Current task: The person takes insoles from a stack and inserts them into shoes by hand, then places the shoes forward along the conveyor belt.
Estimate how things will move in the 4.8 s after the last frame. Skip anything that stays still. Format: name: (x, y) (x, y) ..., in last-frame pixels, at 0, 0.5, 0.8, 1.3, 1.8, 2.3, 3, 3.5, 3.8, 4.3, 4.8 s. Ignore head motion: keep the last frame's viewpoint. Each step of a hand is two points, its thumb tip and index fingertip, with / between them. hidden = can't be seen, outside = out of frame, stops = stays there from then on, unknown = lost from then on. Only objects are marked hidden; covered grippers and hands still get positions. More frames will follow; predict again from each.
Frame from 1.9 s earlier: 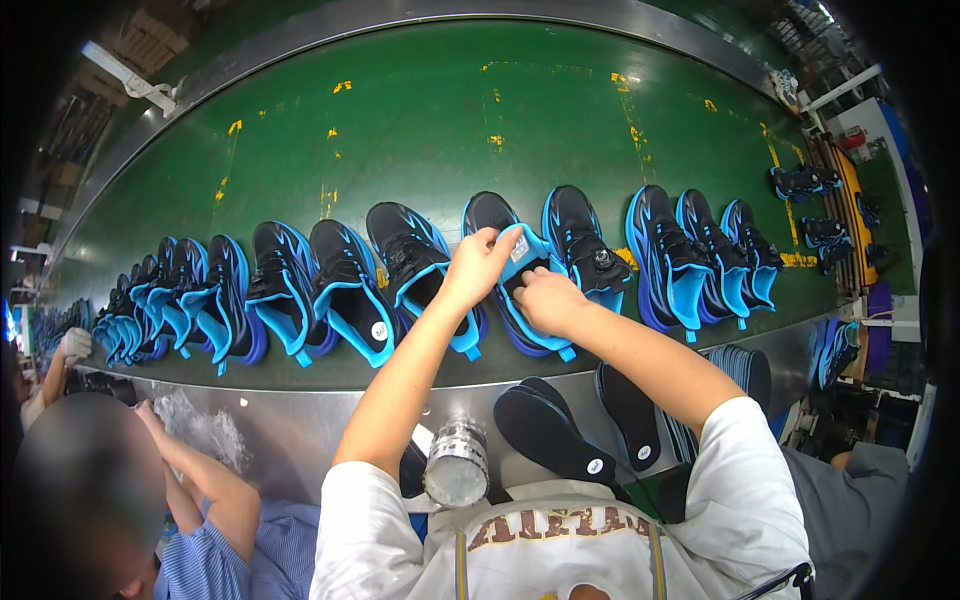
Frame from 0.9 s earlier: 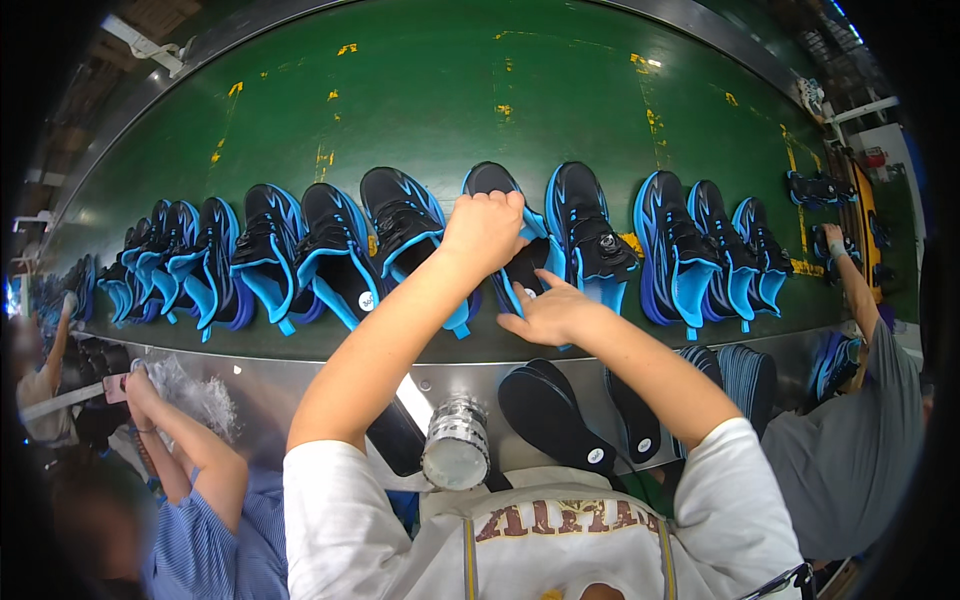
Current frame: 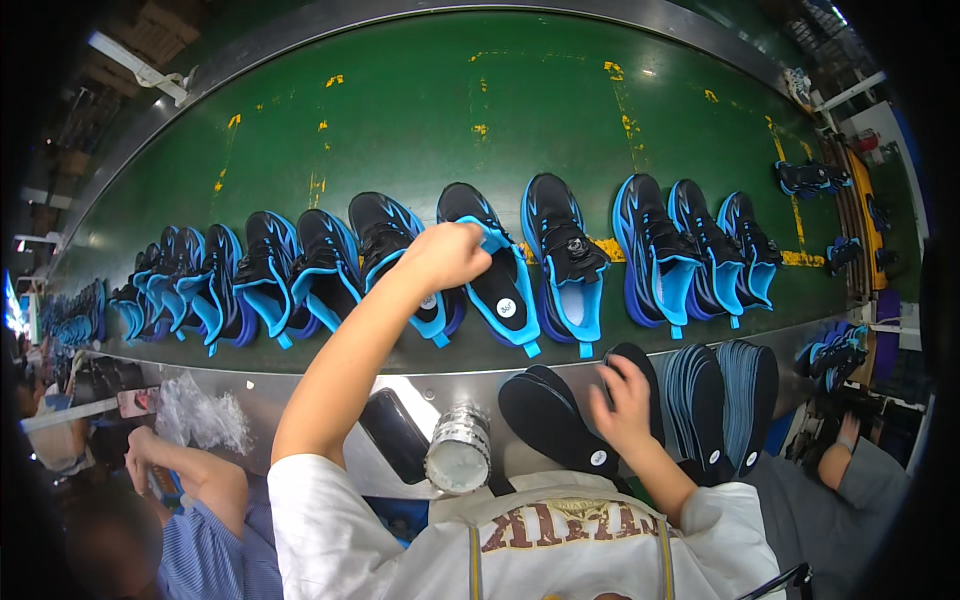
black insole with blue underside: (634, 393) (650, 397) (715, 362) (617, 287) (606, 285) (594, 282) (589, 281) (592, 280) (594, 279) (609, 292) (593, 278)
black insole with blue underside: (554, 421) (554, 421) (554, 421) (554, 421) (554, 421) (554, 421) (554, 421) (554, 421) (554, 421) (554, 421) (595, 412)
left hand: (476, 253)/(464, 249) (503, 271)/(476, 292) (576, 273)/(563, 234) (589, 238)/(559, 247) (592, 247)/(563, 248) (592, 239)/(565, 250) (600, 244)/(574, 251) (616, 262)/(601, 242) (573, 229)/(554, 234) (579, 286)/(571, 277) (535, 205)/(526, 216)
right hand: (596, 392)/(601, 370) (648, 437)/(669, 412) (703, 392)/(702, 382) (609, 310)/(610, 310) (602, 316)/(615, 304) (595, 294)/(597, 289) (596, 303)/(587, 289) (558, 275)/(545, 265) (599, 329)/(606, 316) (621, 353)/(629, 343) (605, 388)/(616, 349)

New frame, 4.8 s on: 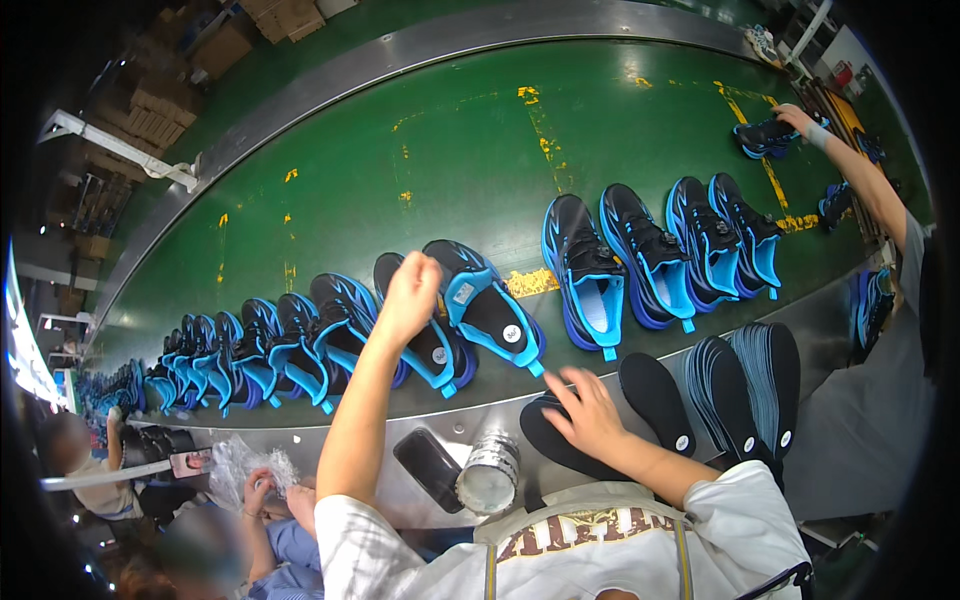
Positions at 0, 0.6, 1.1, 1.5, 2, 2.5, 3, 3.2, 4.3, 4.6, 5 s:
black insole with blue underside: (573, 436) (648, 408) (659, 311) (613, 290) (606, 294) (600, 294) (609, 305) stops
black insole with blue underside: (655, 402) (655, 402) (655, 402) (655, 402) (655, 402) (655, 402) (655, 402) (655, 402) (697, 380) (707, 380) (747, 318)
left hand: (433, 264)/(431, 274) (587, 288)/(578, 254) (592, 242)/(574, 277) (591, 249)/(577, 280) (600, 251)/(577, 248) (592, 252)/(579, 256) (599, 272)/(586, 250) (595, 278)/(586, 258) (539, 265)/(550, 277) (645, 268)/(630, 278) (660, 235)/(638, 228)
right hand: (549, 416)/(550, 378) (662, 460)/(663, 438) (667, 333)/(670, 330) (617, 311)/(622, 310) (622, 327)/(623, 323) (608, 316)/(604, 312) (612, 343)/(627, 336) (613, 349)/(628, 339) (697, 422)/(712, 392) (719, 415)/(732, 394) (745, 317)/(741, 319)

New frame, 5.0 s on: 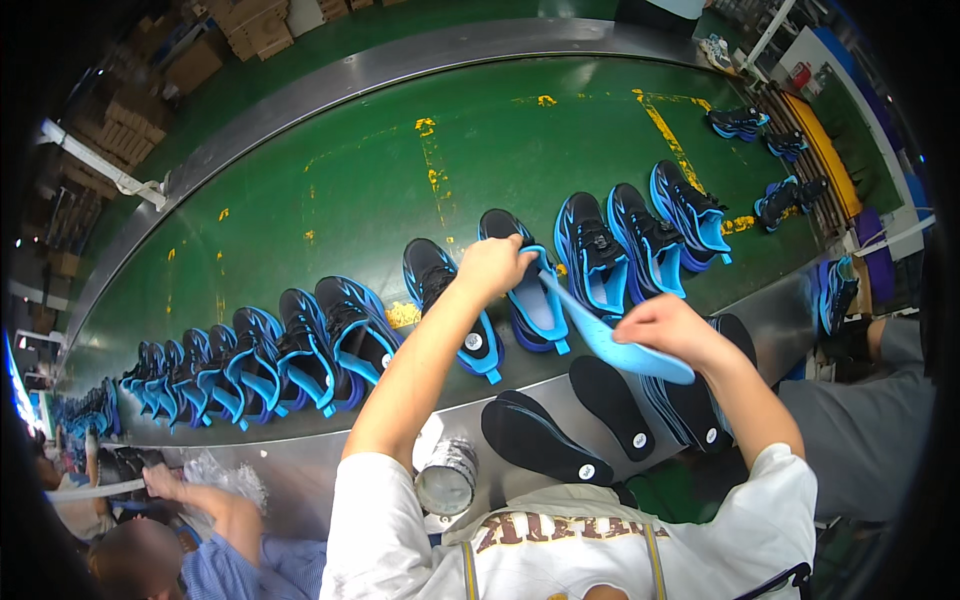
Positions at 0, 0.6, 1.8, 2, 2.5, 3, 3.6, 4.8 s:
black and blue sneaker: (522, 280) (524, 281) (529, 289) (520, 285) (522, 288) (502, 285) (515, 280) (515, 280)
black insole with blue underside: (615, 339) (539, 296) (535, 297) (533, 300) (542, 310) (514, 299) stops
black insole with blue underside: (545, 438) (545, 438) (545, 438) (545, 438) (545, 438) (573, 431) (607, 421) (610, 280)
left hand: (536, 256)/(516, 251) (526, 253)/(509, 267) (528, 258)/(507, 261) (522, 264)/(509, 248) (523, 299)/(514, 293) (476, 264)/(470, 260) (585, 278)/(564, 259) (580, 237)/(563, 263)
right hand: (618, 337)/(618, 339) (556, 333)/(567, 320) (560, 327)/(551, 319) (543, 336)/(559, 330) (571, 372)/(572, 355) (642, 388)/(637, 377) (598, 439)/(602, 400) (615, 303)/(619, 303)

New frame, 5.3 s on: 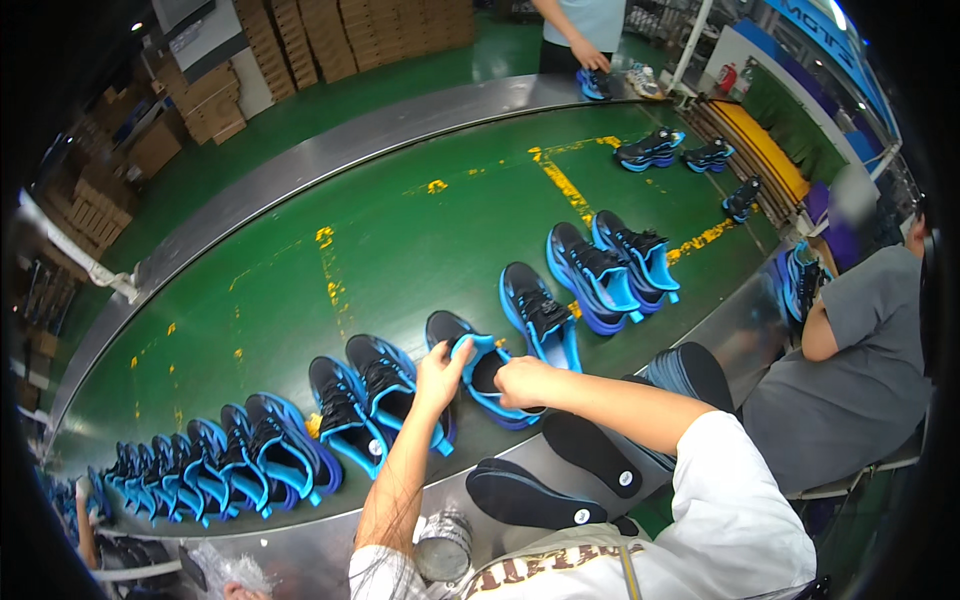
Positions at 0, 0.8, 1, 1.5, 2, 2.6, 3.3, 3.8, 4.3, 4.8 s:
black and blue sneaker: (480, 367) (477, 367) (474, 369) (473, 360) (459, 360) stops
black insole with blue underside: (591, 451) (591, 451) (591, 451) (591, 451) (591, 451) (603, 425) (577, 340) (556, 336) (545, 337) (544, 343)
left hand: (469, 344)/(461, 357) (461, 345)/(450, 366) (453, 345)/(433, 348) (475, 359)/(457, 344) (445, 352)/(441, 352) (443, 327)/(448, 346) (546, 297)/(529, 307) (542, 301)/(529, 310) stops
right hand: (507, 403)/(511, 394) (500, 406)/(486, 390) (491, 393)/(471, 379) (497, 416)/(506, 407) (500, 414)/(500, 399) (622, 459)/(631, 429) (586, 350)/(587, 352) (579, 366)/(582, 362) (547, 346)/(550, 345) (561, 357)/(554, 349)

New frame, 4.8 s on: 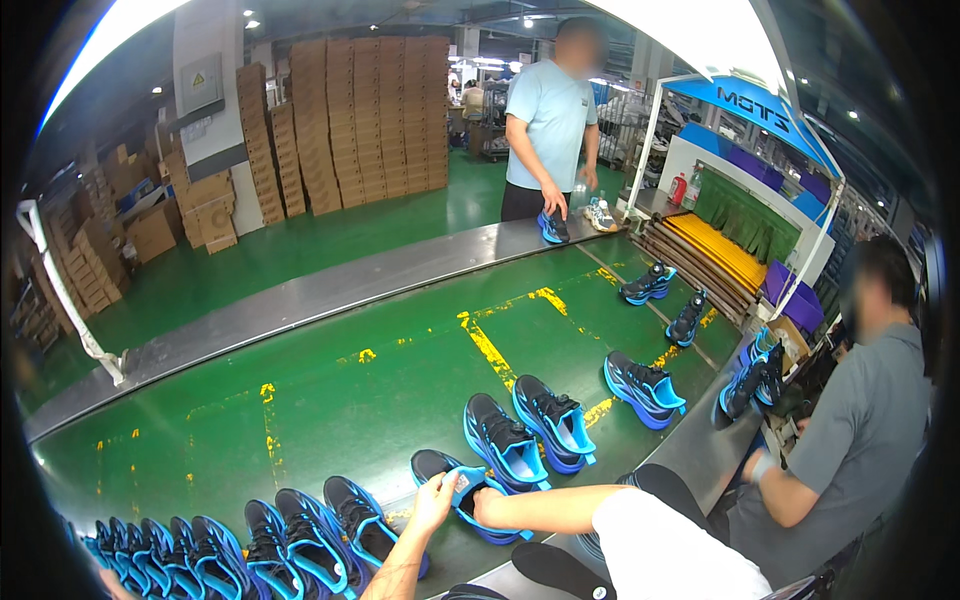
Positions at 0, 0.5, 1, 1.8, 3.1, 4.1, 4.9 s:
black and blue sneaker: (367, 525) (367, 525) (367, 525) (367, 525) (367, 525) (374, 533) (395, 523)
black insole with blue underside: (378, 543) (378, 543) (378, 543) (378, 543) (378, 543) (380, 550) (403, 541)
black insole with blue underside: (474, 502) hidden hidden (487, 501) (495, 501) (463, 508) (472, 511)
left hand: (456, 475)/(451, 476) (480, 490)/(467, 479) (461, 478)/(449, 477) (471, 496)/(461, 489) (473, 488)/(456, 475) (351, 534)/(340, 517) (458, 522)/(457, 518)
right hand: (487, 517)/(482, 509) (461, 518)/(450, 512) (483, 512)/(471, 504) (528, 535)/(528, 524) (528, 532)/(528, 521) (513, 542)/(507, 524) (543, 499)/(534, 484)

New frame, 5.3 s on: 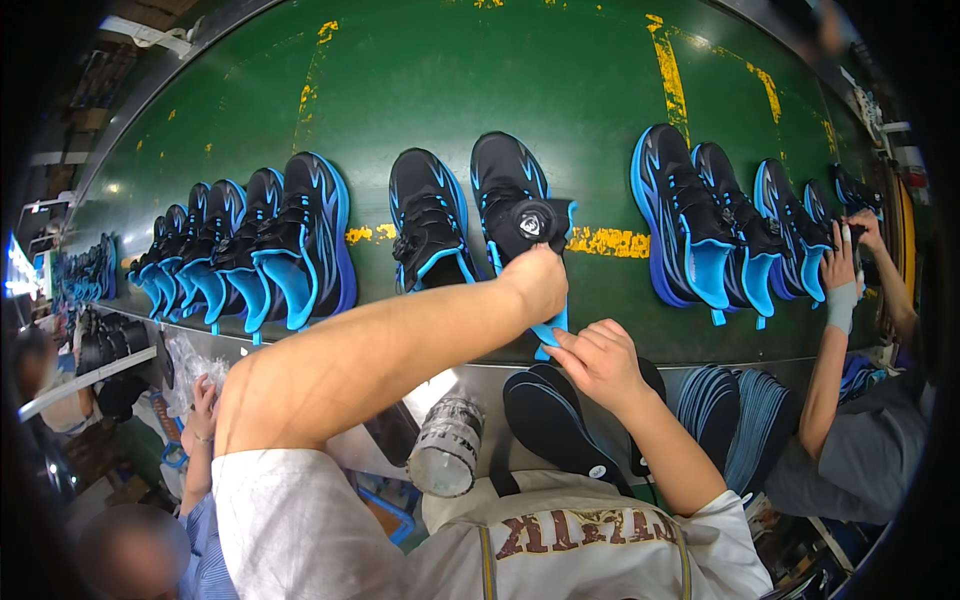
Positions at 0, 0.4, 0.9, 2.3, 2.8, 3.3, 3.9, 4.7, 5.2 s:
black and blue sneaker: (521, 228) (495, 204) (538, 257) (528, 252) (541, 255) stops
black and blue sneaker: (682, 217) (682, 217) (682, 217) (682, 217) (679, 224) (669, 219) (675, 242) (664, 245) (662, 248)
black insole with blue underside: (546, 286) (556, 288) (567, 291) (541, 262) (582, 292) stops
black insole with blue underside: (558, 423) (558, 423) (558, 423) (614, 438) (631, 442) (790, 334) (704, 263) (681, 258) hidden
left hand: (530, 301)/(525, 290) (520, 283)/(515, 274) (602, 360)/(597, 357) (545, 302)/(536, 293) (705, 227)/(693, 179) (694, 191)/(669, 203) (699, 210)/(670, 240) (704, 216)/(686, 224) (710, 231)/(681, 208)
right hand: (554, 349)/(560, 339) (548, 338)/(548, 309) (602, 358)/(604, 349) (601, 416)/(614, 385) (638, 482)/(658, 451) (770, 367)/(774, 366) (685, 284)/(684, 278) (674, 289)/(670, 283) (655, 266)/(640, 237)

